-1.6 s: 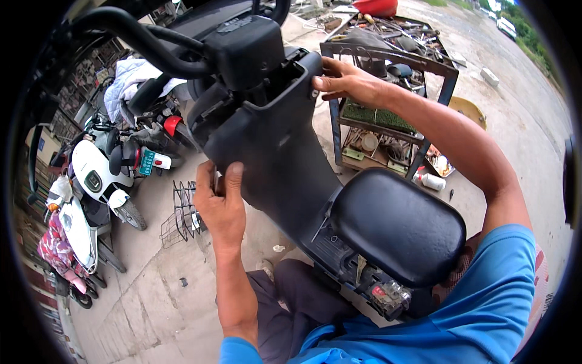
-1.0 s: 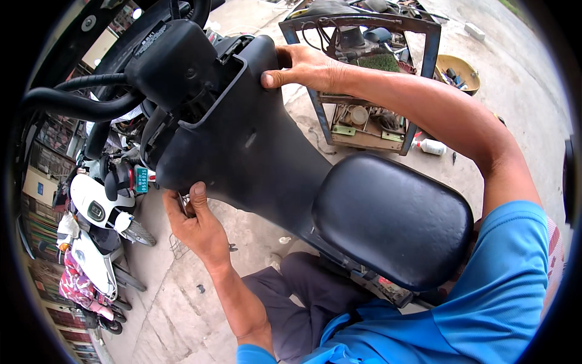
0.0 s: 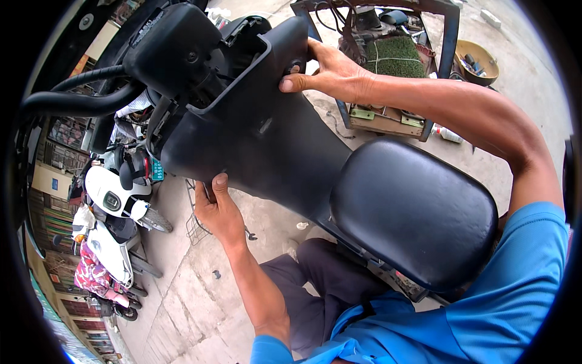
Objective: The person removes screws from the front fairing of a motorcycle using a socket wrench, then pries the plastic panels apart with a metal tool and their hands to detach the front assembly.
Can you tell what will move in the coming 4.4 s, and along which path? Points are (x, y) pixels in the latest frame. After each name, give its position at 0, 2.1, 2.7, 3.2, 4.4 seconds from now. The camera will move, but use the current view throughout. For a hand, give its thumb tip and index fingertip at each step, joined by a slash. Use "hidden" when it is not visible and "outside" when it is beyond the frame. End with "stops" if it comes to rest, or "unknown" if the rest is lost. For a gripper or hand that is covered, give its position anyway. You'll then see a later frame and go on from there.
black plastic inner fairing panel: (256, 134) (242, 179) (245, 173) (247, 168) (242, 158)
thin metal pry tool: (208, 192) hidden (239, 203) (240, 203) hidden
left hand: (220, 169)/(212, 162) (226, 196)/(222, 181) (238, 194)/(232, 180) (238, 193)/(230, 177) (229, 192)/(221, 183)
right hand: (278, 89)/(280, 51) (272, 167)/(206, 120) (274, 160)/(219, 129) (273, 157)/(229, 119) (275, 150)/(233, 111)

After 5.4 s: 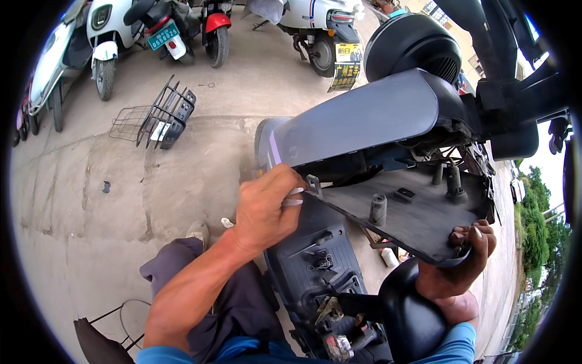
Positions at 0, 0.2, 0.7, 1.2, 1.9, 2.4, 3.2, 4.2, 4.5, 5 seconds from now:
black plastic inner fairing panel: (391, 207) (392, 208) (394, 207) (390, 209) (390, 208) (394, 203) (381, 200) (396, 207) (398, 206) (395, 210)
thin metal pry tool: (290, 198) (289, 200) (283, 203) (262, 176) (276, 177) (248, 179) (279, 199) (290, 209) (292, 208) (286, 212)
left hand: (286, 192)/(297, 187) (284, 190)/(296, 188) (289, 191)/(298, 187) (293, 172)/(280, 146) (271, 167)/(297, 134) (270, 173)/(294, 138) (277, 200)/(288, 181) (300, 211)/(308, 200) (300, 210)/(308, 198) (293, 204)/(306, 197)
right hand: (423, 246)/(475, 226) (423, 251)/(477, 226) (429, 257)/(476, 225) (432, 264)/(472, 230) (428, 269)/(469, 232) (433, 271)/(479, 234) (454, 243)/(494, 219) (415, 286)/(469, 229) (418, 282)/(473, 225) (399, 290)/(472, 236)

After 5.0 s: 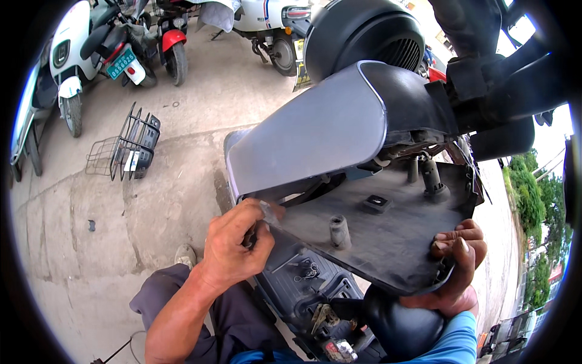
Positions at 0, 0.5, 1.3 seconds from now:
black plastic inner fairing panel: (364, 221) (360, 221) (326, 199)
thin metal pry tool: (249, 238) (254, 231) (244, 220)
left hand: (256, 228)/(267, 220) (261, 227)/(269, 217) (271, 213)/(256, 210)
right hand: (384, 299)/(455, 244) (406, 275)/(466, 229) (409, 162)/(387, 137)

